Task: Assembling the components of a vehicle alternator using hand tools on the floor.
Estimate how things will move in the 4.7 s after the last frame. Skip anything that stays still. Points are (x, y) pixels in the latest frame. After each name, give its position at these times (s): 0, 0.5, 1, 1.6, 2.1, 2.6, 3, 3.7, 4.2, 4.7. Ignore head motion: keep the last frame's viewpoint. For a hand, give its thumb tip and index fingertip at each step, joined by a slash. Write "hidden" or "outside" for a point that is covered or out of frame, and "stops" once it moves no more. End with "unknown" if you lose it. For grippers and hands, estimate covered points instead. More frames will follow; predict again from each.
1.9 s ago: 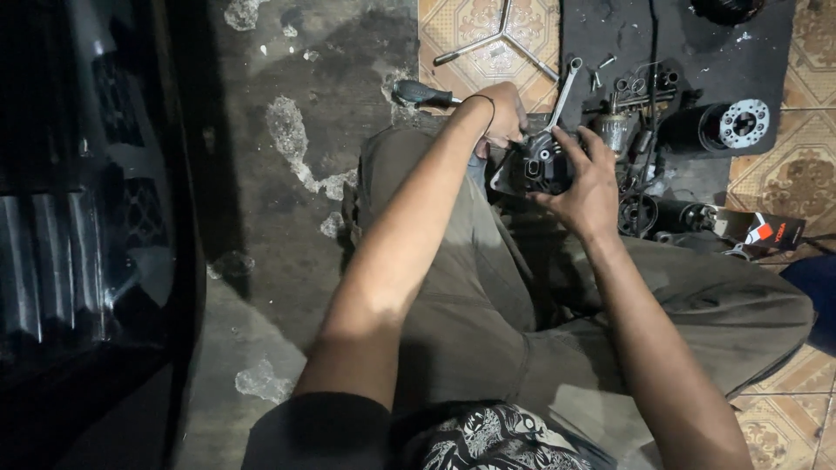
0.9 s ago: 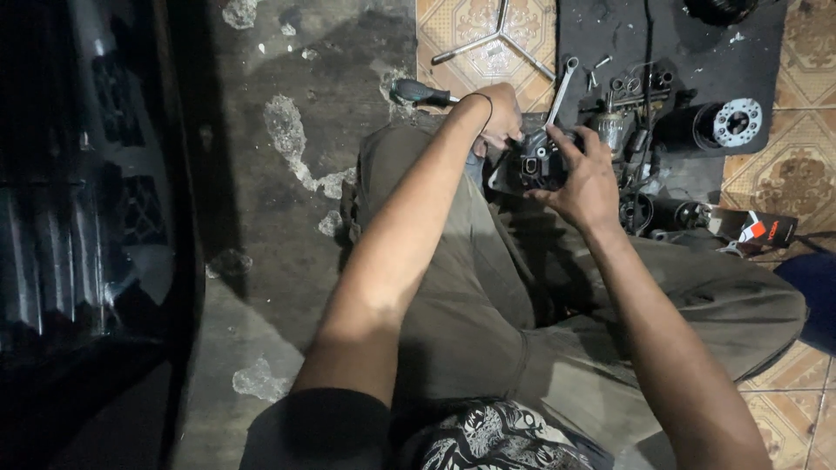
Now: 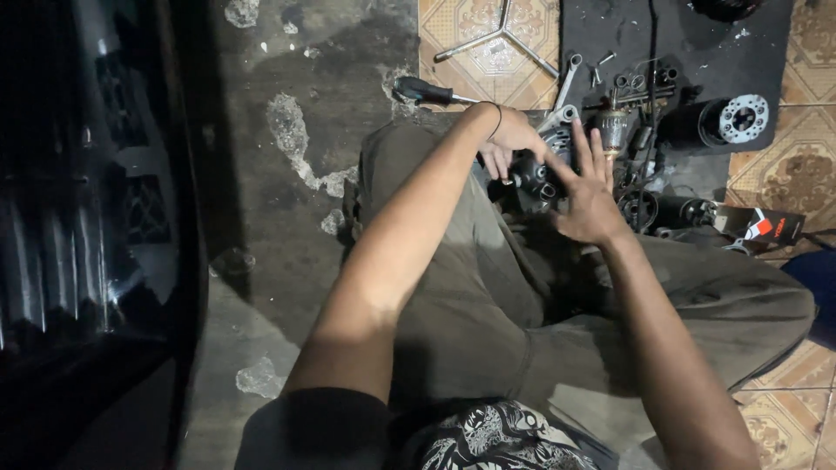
black round alternator rear cover: (542, 178) (558, 166) (548, 172) (544, 174) (543, 171) (551, 171) (547, 173) (556, 173) (559, 177) (552, 183)
silver alternator body: (538, 163) (552, 161) (543, 164) (541, 166) (539, 173) (547, 174) (544, 176) (552, 176) (559, 182) (551, 192)
left hand: (542, 165)/(520, 143) (535, 168)/(515, 165) (534, 171)/(519, 164) (533, 170)/(512, 164) (544, 140)/(540, 132) (545, 135)/(549, 124) (525, 137)/(546, 122) (520, 168)/(555, 120) (543, 183)/(567, 112) (558, 187)/(552, 129)
right hand: (561, 210)/(542, 150) (661, 128)/(626, 82) (640, 119)/(596, 70) (614, 110)/(581, 72) (658, 119)/(627, 75) (666, 104)/(659, 60) (652, 110)/(655, 68) (656, 130)/(654, 94) (654, 141)/(648, 124) (586, 167)/(600, 132)

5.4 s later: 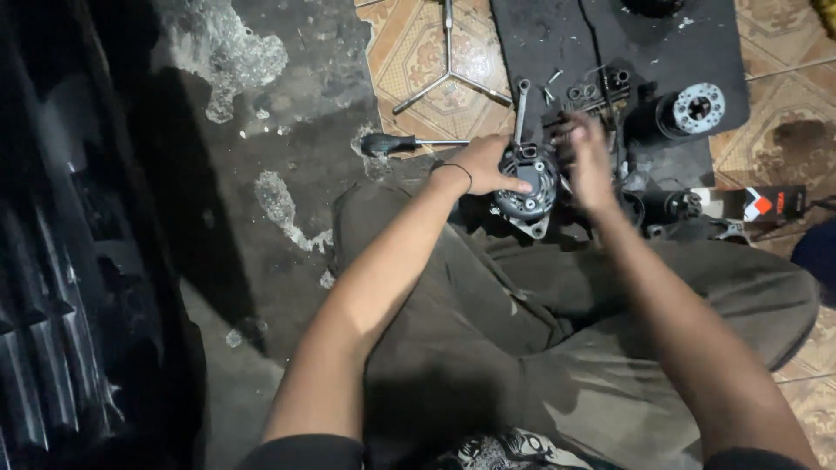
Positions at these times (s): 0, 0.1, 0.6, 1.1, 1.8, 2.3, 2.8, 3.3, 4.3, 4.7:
black round alternator rear cover: (525, 180) (526, 182) (527, 188) (524, 182) (520, 183) (511, 187) (496, 165) (504, 167) (513, 181) (511, 186)
silver alternator body: (525, 189) (527, 191) (525, 193) (523, 187) (520, 188) (508, 188) (485, 158) (500, 170) (513, 187) (511, 191)
small silver bolt: hidden hidden hidden (553, 66) (556, 159) (597, 258) (590, 250) (586, 243) (541, 161) (531, 157)
left hand: (536, 193)/(513, 146) (532, 194)/(513, 154) (520, 194)/(513, 150) (518, 188)/(513, 147) (526, 187)/(510, 146) (514, 169)/(508, 150) (460, 143)/(462, 151) (492, 153)/(497, 123) (517, 179)/(496, 141) (514, 180)/(496, 148)
right hand: (578, 128)/(566, 110) (595, 98)/(580, 89) (555, 99)/(552, 80) (570, 77)/(556, 66) (556, 177)/(557, 162) (621, 268)/(609, 256) (612, 263)/(599, 250) (608, 251)/(592, 244) (549, 176)/(549, 161) (543, 165)/(540, 156)

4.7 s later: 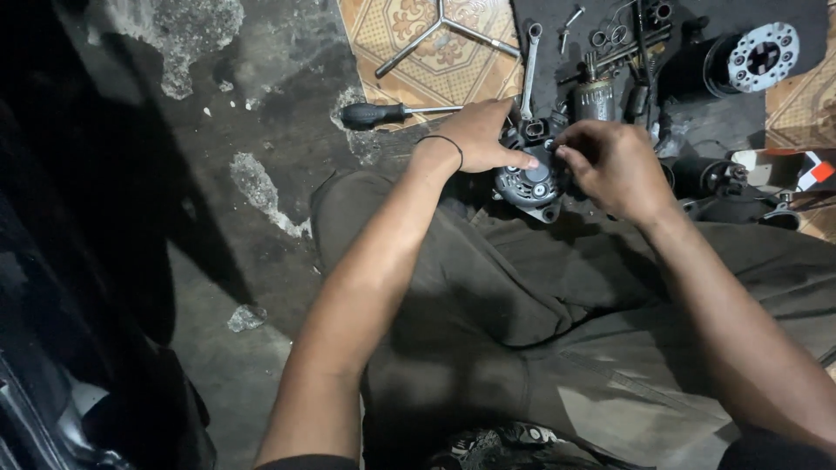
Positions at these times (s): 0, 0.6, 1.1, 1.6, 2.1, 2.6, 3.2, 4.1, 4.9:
black round alternator rear cover: (532, 170) (531, 171) (531, 169) (532, 164) (530, 162) (542, 162) (540, 154) stops
silver alternator body: (530, 178) (531, 179) (530, 178) (528, 175) (526, 171) (541, 167) (537, 163) stops
small silver bolt: (553, 144) hidden hidden (572, 143) (561, 149) hidden hidden hidden hidden
left hand: (534, 167)/(513, 125) (536, 169)/(516, 124) (538, 169)/(518, 127) (528, 159)/(528, 119) (535, 157)/(530, 110) (555, 209)/(546, 99) (550, 194)/(534, 109) (551, 190)/(538, 110) (542, 192)/(558, 106)
right hand: (567, 154)/(564, 141) (560, 157)/(550, 144) (556, 152)/(551, 145) (586, 152)/(582, 140) (579, 157)/(575, 146) (600, 125)/(595, 115) (576, 125)/(572, 119) (580, 130)/(574, 125) (592, 145)/(592, 135)

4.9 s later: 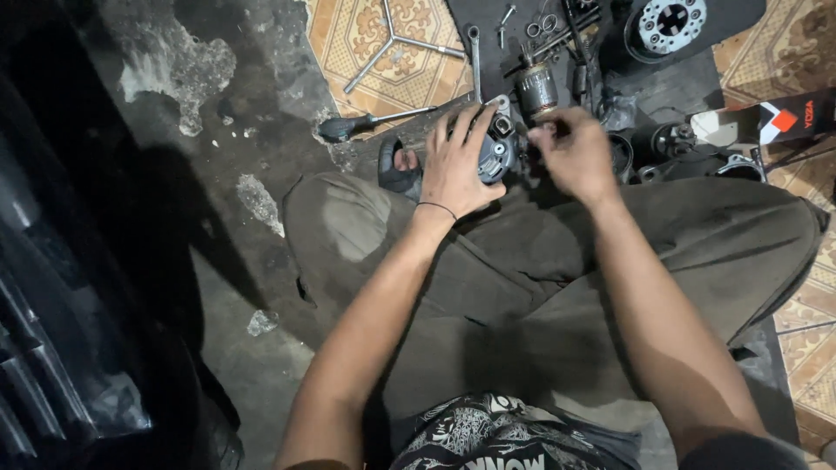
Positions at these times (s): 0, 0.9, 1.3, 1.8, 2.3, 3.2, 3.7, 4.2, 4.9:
silver alternator body: (487, 154) (484, 154) (484, 155) (489, 153) (485, 150) (484, 152) (474, 152) stops
small silver bolt: hidden (503, 157) hidden hidden hidden hidden hidden (497, 138) (498, 135)
left hand: (498, 185)/(495, 104) (499, 178)/(483, 105) (500, 181)/(485, 112) (489, 175)/(485, 107) (485, 174)/(480, 107) (485, 176)/(472, 107) (461, 188)/(459, 108) (454, 179)/(465, 103) (458, 184)/(466, 106)
right hand: (537, 136)/(536, 126) (512, 166)/(507, 154) (509, 164)/(503, 156) (493, 155)/(494, 150) (490, 153)/(489, 147) (487, 149)/(500, 144) (490, 149)/(488, 139) (490, 138)/(501, 136) (486, 139)/(493, 137)

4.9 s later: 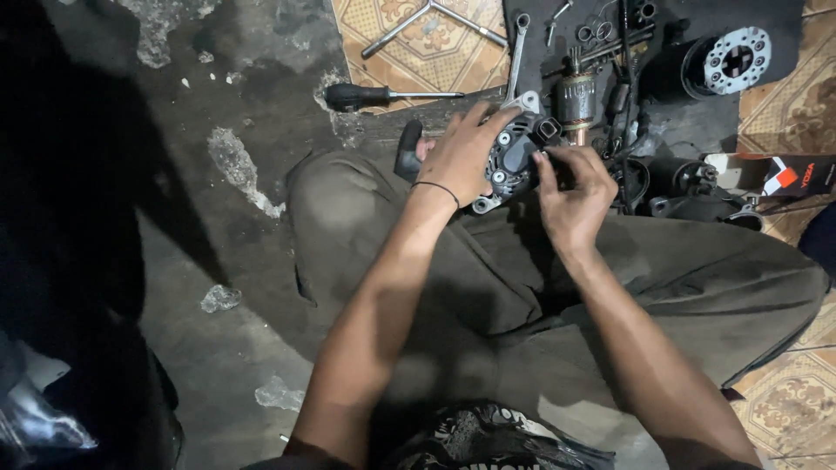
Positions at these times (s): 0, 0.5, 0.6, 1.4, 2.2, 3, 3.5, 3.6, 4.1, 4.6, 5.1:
black round alternator rear cover: (515, 155) (522, 150) (518, 156) (523, 158) (540, 158) (461, 98) (527, 146) (527, 146) (518, 147) stops
silver alternator body: (509, 157) (514, 153) (510, 159) (519, 163) (528, 158) (507, 153) (520, 154) stops
small silver bolt: (546, 151) (546, 148) hidden hidden hidden hidden (596, 156) (594, 155) hidden hidden hidden
left hand: (486, 191)/(514, 111) (489, 185)/(519, 111) (490, 188)/(517, 110) (526, 195)/(530, 113) (545, 200)/(543, 119) (489, 139)/(457, 49) (532, 188)/(538, 91) (532, 186)/(536, 91) (484, 190)/(530, 91) (485, 191)/(535, 99) (492, 197)/(520, 102)
right hand: (534, 153)/(544, 153) (548, 160)/(555, 155) (550, 157)/(557, 152) (578, 139)/(565, 145) (571, 146)/(561, 148) (560, 148)/(559, 150) (573, 147)/(572, 139) (558, 152)/(565, 136) (555, 144)/(562, 128) (549, 154)/(554, 134) (554, 148)/(552, 130)

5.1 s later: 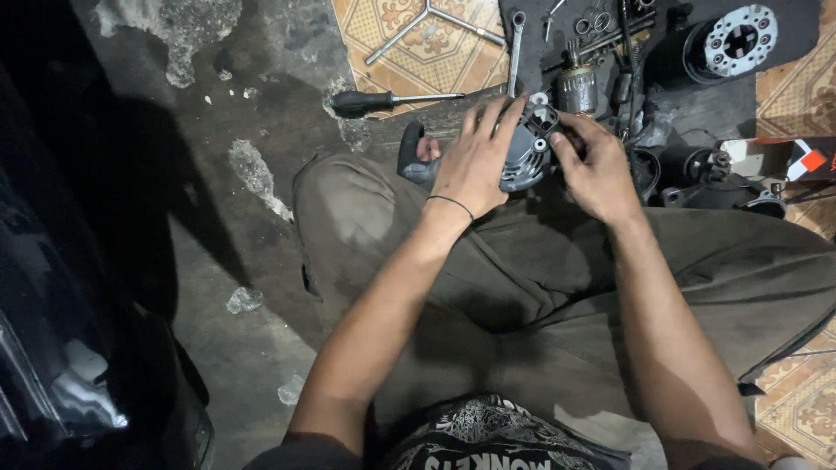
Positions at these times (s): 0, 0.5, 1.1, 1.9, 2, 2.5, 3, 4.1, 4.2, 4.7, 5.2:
black round alternator rear cover: (521, 148) (518, 152) (519, 154) (521, 154) (521, 151) (522, 149) (525, 148) (525, 149) (529, 147) (525, 147) (545, 159)
left hand: (499, 194)/(521, 97) (493, 199)/(525, 104) (498, 197)/(527, 101) (510, 194)/(536, 106) (508, 194)/(535, 106) (510, 189)/(535, 100) (513, 191)/(533, 103) (533, 203)/(523, 112) (536, 202)/(525, 112) (546, 196)/(521, 102) (536, 101)/(525, 44)
right hand: (559, 141)/(556, 122) (555, 155)/(553, 137) (554, 159)/(555, 145) (558, 182)/(552, 174) (557, 182)/(552, 173) (553, 181)/(550, 170) (557, 183)/(555, 169) (561, 171)/(565, 163) (564, 170)/(568, 162) (549, 164)/(563, 160) (557, 174)/(565, 170)

